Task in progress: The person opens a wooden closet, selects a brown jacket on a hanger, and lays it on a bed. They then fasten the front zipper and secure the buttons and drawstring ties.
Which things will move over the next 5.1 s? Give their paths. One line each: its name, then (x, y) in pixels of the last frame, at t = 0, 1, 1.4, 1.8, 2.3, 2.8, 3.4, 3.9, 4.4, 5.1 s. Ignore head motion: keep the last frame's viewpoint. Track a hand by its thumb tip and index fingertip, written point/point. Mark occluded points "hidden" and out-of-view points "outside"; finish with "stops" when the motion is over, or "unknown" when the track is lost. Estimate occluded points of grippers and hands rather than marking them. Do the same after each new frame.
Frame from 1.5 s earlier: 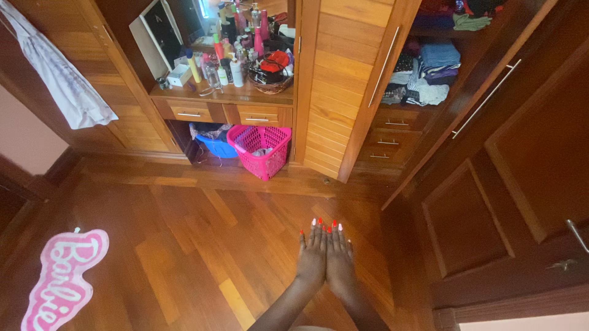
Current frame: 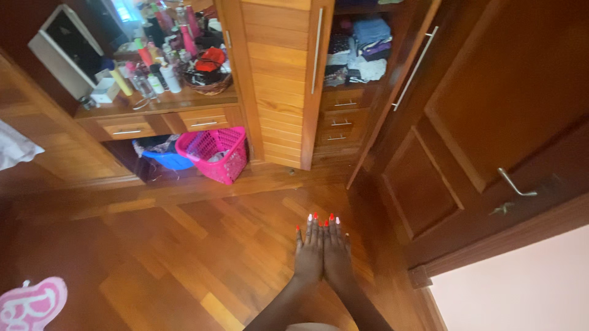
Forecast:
wooden closet door with slatted panel: (283, 81) (283, 81) (283, 81) (276, 24) (279, 31) (196, 74) (194, 75) (258, 90) stops
wooden closet door with long metal handle: (400, 83) (400, 83) (400, 83) (400, 83) outside (482, 14) (480, 42) (480, 42) (480, 42) hidden
pink garment with black diamond pattern: hidden hidden outside outside outside outside outside outside (399, 14) (401, 31)
left hand: (322, 253)/(323, 223) (356, 182)/(362, 159) (359, 124)/(363, 106) (349, 55)/(327, 37) (327, 68)/(324, 68) (203, 137)/(186, 131) (244, 143)/(233, 135) (366, 99)/(365, 85) (397, 61)/(390, 49) (391, 39)/(389, 36)
right hand: (321, 244)/(325, 223) (367, 183)/(368, 161) (381, 134)/(390, 111) (402, 106)/(408, 86) (413, 104)/(426, 85) (421, 106)/(435, 91) (405, 103)/(413, 88) (420, 54)/(428, 29) (404, 33)/outside (410, 25)/(411, 5)

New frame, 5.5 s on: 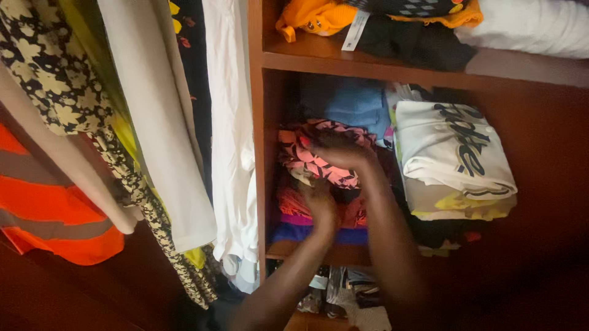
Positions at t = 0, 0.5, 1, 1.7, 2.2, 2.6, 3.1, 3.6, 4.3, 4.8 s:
pink garment with black diamond pattern: (324, 154) (338, 154) (328, 143) (335, 160) (338, 164) (309, 169) (286, 175) (283, 160) (275, 183) (295, 178)
folded blue-grey garment: (345, 103) (345, 103) (345, 103) (345, 103) (339, 101) (295, 106) (263, 114) (260, 98) (255, 127) (236, 149)
left hand: (323, 183)/(308, 171) (354, 204)/(323, 176) (331, 127)/(323, 116) (342, 140)/(343, 135) (358, 139)/(344, 128) (324, 147)/(311, 137) (297, 151)/(280, 142) (295, 141)/(282, 132) (289, 163)/(284, 157) (294, 161)/(284, 153)
right hand: (310, 152)/(315, 152) (317, 166)/(320, 161) (335, 136)/(342, 123) (346, 148)/(354, 132) (336, 112)/(334, 95) (294, 122)/(286, 97) (273, 137)/(255, 104) (261, 87)/(269, 66) (255, 124)/(251, 108) (300, 145)/(309, 107)

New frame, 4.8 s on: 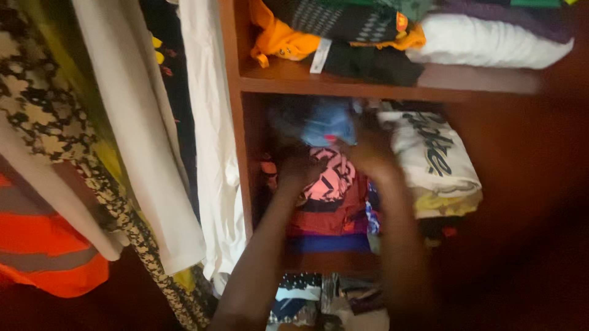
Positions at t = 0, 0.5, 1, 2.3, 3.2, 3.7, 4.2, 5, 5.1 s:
pink garment with black diamond pattern: (322, 177) (340, 173) (176, 195) (176, 195) (176, 195) (176, 195) (176, 195) hidden hidden
folded blue-grey garment: (320, 122) (352, 168) (352, 168) (352, 168) (352, 168) (352, 168) (352, 168) hidden hidden
left hand: (324, 159)/(314, 151) (332, 164)/(334, 147) (308, 275)/(314, 262) (316, 319)/(318, 295) outside outside outside outside unknown
right hand: (336, 142)/(347, 107) (404, 147)/(416, 129) (403, 248)/(398, 237) (351, 310)/(357, 298) outside outside outside outside outside

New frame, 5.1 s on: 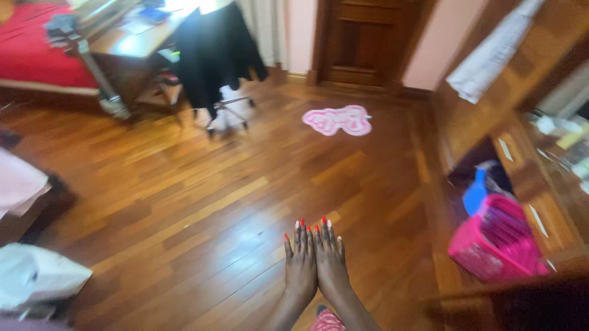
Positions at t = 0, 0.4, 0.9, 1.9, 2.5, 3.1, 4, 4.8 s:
left hand: (311, 259)/(308, 229) (261, 245)/(251, 218) (198, 223)/(178, 202) (32, 138)/(11, 120) outside outside outside outside
right hand: (317, 252)/(316, 228) (265, 239)/(257, 216) (202, 218)/(184, 198) (45, 137)/(26, 120) outside outside outside outside

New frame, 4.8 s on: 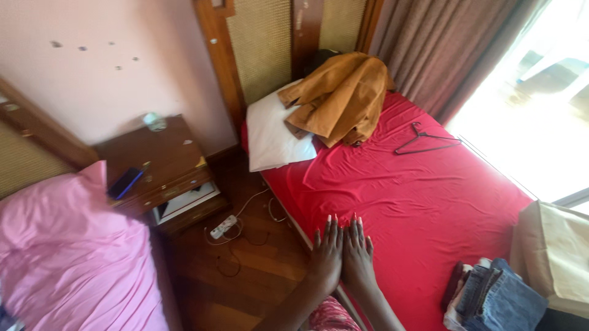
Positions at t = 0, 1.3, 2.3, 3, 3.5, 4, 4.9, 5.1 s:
brown jacket: (341, 97) (335, 103) (348, 125) (356, 152) (394, 188) (396, 151) (346, 175) (339, 184)
left hand: (340, 249)/(340, 224) (348, 133)/(346, 123) (344, 171)/(342, 172) (345, 106)/(341, 97) (356, 133)/(358, 135) (376, 103)/(378, 105) (339, 158)/(336, 161) (327, 175)/(325, 178)
right hand: (339, 255)/(347, 223) (362, 172)/(382, 157) (369, 154)/(378, 160) (386, 152)/(388, 148) (444, 138)/(461, 135) (400, 167)/(417, 163) (408, 161)/(411, 161) (384, 171)/(392, 172)

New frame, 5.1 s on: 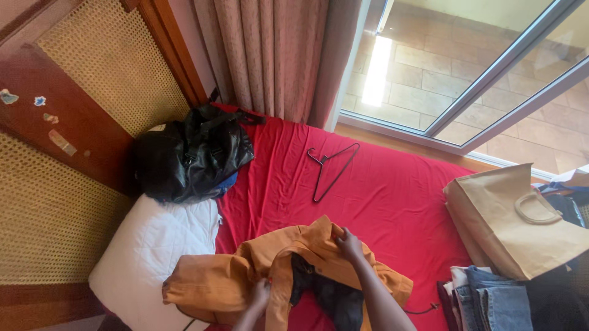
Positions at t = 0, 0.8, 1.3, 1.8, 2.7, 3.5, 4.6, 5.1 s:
brown jacket: (294, 271) (279, 258) (278, 263) (291, 268) (346, 241) (376, 271) (382, 270) (339, 292)
black clothes hanger: (332, 169) (334, 152) (328, 177) (373, 172) (359, 325) (415, 237) (440, 226) (388, 255)
left hand: (274, 274)/(274, 277) (280, 263)/(283, 260) (282, 264)/(286, 261) (282, 256)/(285, 255) (353, 128)/(354, 130) (383, 227)/(379, 222) (323, 253)/(316, 245) (319, 276)/(315, 260)
right hand: (333, 232)/(339, 222) (303, 195)/(304, 197) (308, 213)/(307, 223) (362, 196)/(350, 201) (369, 295)/(360, 305) (408, 218)/(413, 214) (409, 198)/(421, 196) (378, 235)/(369, 223)

